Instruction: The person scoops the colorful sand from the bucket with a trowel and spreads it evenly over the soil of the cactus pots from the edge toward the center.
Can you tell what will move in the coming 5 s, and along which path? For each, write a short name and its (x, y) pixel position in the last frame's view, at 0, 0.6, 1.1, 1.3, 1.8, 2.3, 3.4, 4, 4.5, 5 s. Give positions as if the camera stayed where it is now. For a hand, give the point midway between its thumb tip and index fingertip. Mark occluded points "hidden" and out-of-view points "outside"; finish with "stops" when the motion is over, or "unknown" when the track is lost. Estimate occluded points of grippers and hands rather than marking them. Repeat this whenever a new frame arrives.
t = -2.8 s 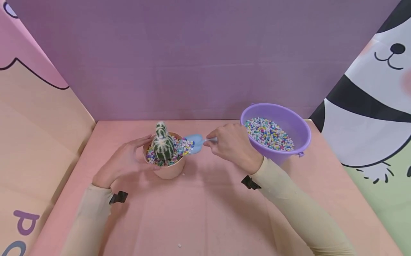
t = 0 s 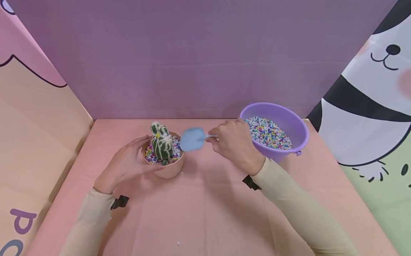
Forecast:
light blue trowel: (202, 138) (205, 138) (208, 134) (210, 133) (216, 129) (220, 126) (241, 120) (254, 122) (269, 122) (271, 126)
right hand: (215, 136) (220, 137) (224, 135) (226, 133) (232, 130) (237, 127) (256, 123) (268, 124) (281, 125) (281, 128)

